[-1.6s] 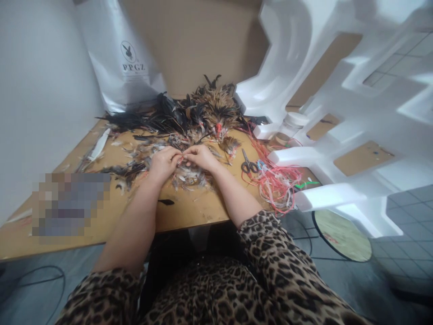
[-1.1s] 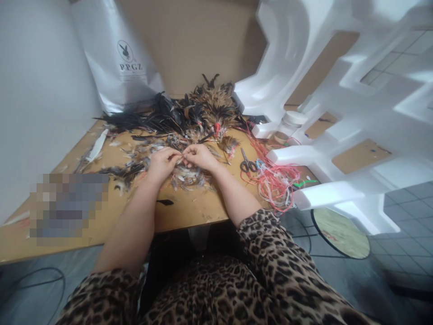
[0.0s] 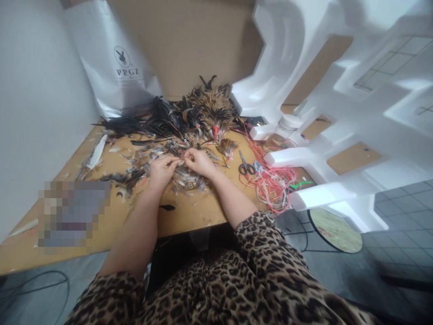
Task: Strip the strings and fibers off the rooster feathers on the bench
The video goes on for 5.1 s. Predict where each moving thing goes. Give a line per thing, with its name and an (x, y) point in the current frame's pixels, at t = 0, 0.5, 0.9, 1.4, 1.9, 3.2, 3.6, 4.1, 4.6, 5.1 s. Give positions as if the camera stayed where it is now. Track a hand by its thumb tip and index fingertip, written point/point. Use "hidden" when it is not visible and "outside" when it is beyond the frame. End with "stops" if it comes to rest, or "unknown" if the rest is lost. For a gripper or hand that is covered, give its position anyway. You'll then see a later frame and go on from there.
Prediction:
dark brown-black feather bunch: (183, 160) (183, 158) (187, 151) (178, 153) (179, 153) (176, 150) (178, 153) (176, 150) stops
left hand: (179, 161)/(180, 160) (177, 161)/(178, 160) (179, 158)/(177, 157) (179, 158)/(177, 157) (180, 159)/(175, 154) (179, 160)/(179, 160) (184, 165)/(183, 163) (178, 160)/(179, 161) stops
right hand: (186, 161)/(185, 161) (188, 158)/(186, 157) (186, 159)/(184, 158) (179, 161)/(181, 161) (181, 157)/(183, 158) (181, 159)/(182, 160) (182, 158)/(182, 160) (181, 160)/(180, 159) (181, 160)/(180, 161) (184, 158)/(178, 154)

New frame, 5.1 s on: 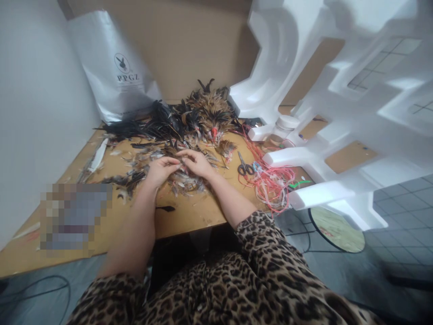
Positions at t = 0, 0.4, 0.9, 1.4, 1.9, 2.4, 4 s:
dark brown-black feather bunch: (174, 152) (176, 154) (176, 155) (177, 155) (179, 156) (172, 146) (149, 166)
right hand: (183, 160)/(177, 156) (182, 161)/(176, 156) (180, 163)/(176, 161) (183, 161)/(180, 163) (189, 157)/(187, 158) (182, 158)/(180, 157) (153, 158)/(150, 161)

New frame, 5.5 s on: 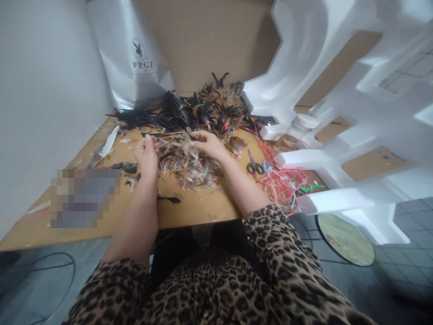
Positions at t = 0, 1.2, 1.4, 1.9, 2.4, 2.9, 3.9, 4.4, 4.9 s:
dark brown-black feather bunch: (173, 135) (178, 153) (172, 154) (169, 144) (179, 148) (187, 150) hidden hidden (157, 154)
fluffy tan and white feather bunch: hidden hidden hidden hidden hidden hidden (185, 155) (194, 141) (187, 145)
left hand: (146, 135)/(155, 139) (172, 154)/(167, 151) (169, 162)/(164, 157) (170, 147)/(168, 147) (178, 149)/(175, 149) (177, 152)/(174, 148) unknown
right hand: (190, 144)/(190, 136) (190, 156)/(189, 155) (188, 154)/(187, 149) (187, 147)/(188, 152) (189, 144)/(194, 135) (203, 140)/(200, 140) (187, 158)/(189, 160) (191, 143)/(196, 147) (186, 142)/(192, 147)

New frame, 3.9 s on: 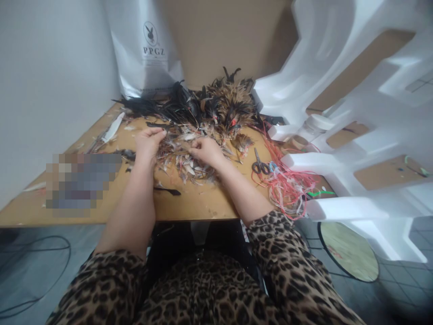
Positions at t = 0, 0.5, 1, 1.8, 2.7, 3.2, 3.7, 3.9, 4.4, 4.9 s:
fluffy tan and white feather bunch: (190, 147) (200, 132) (193, 135) (188, 129) (189, 134) (189, 134) (190, 136) stops
right hand: (191, 150)/(194, 152) (197, 134)/(202, 139) (193, 132)/(198, 138) (202, 151)/(198, 150) (193, 140)/(195, 141) (192, 142)/(194, 144) (191, 141)/(195, 144) stops

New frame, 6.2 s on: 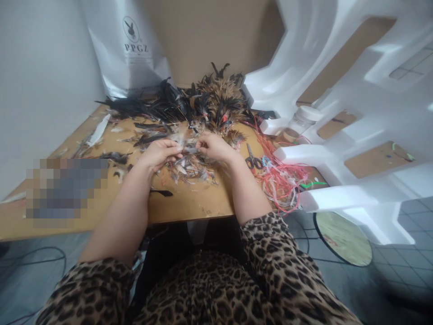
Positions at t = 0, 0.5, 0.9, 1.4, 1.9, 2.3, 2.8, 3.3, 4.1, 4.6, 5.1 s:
fluffy tan and white feather bunch: (180, 137) (180, 134) (174, 128) (179, 134) (178, 131) (175, 125) (143, 119) (169, 124) (142, 116) (148, 117) (164, 129)
left hand: (184, 150)/(182, 149) (183, 146)/(180, 146) (179, 140)/(176, 141) (183, 146)/(183, 146) (182, 144)/(180, 144) (176, 138)/(174, 139) (153, 128)/(153, 130) (171, 135)/(169, 137) (153, 129)/(152, 131) (159, 133)/(158, 134) (166, 142)/(164, 142)
right hand: (200, 149)/(197, 150) (198, 140)/(195, 140) (184, 137)/(188, 146) (183, 140)/(184, 143) (182, 140)/(185, 145) (181, 143)/(183, 147) (192, 169)/(192, 169) (184, 138)/(186, 142) (166, 146)/(164, 144) (171, 147)/(171, 150) (181, 139)/(179, 140)

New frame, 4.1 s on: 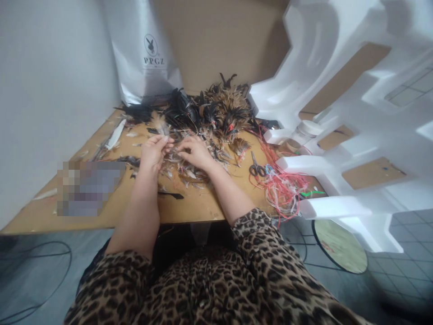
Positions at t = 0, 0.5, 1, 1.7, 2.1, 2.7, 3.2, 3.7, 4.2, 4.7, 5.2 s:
fluffy tan and white feather bunch: (160, 125) (166, 127) (179, 137) (175, 138) (175, 136) (182, 137) (174, 136) (175, 136) (183, 140) (184, 139) (175, 137)
left hand: (169, 138)/(168, 139) (174, 141)/(173, 142) (180, 149)/(178, 149) (174, 150)/(172, 149) (176, 147)/(174, 147) (184, 151)/(183, 151) (179, 148)/(178, 148) (180, 148)/(179, 149) (185, 153)/(185, 152) (186, 154)/(186, 153) (181, 149)/(180, 148)
right hand: (179, 153)/(178, 151) (183, 154)/(182, 156) (193, 147)/(191, 147) (194, 148)/(193, 149) (190, 144)/(190, 145) (184, 146)/(187, 148) (192, 149)/(196, 153) (194, 154)/(195, 157) (184, 148)/(189, 150) (185, 146)/(190, 150) (181, 152)/(181, 143)

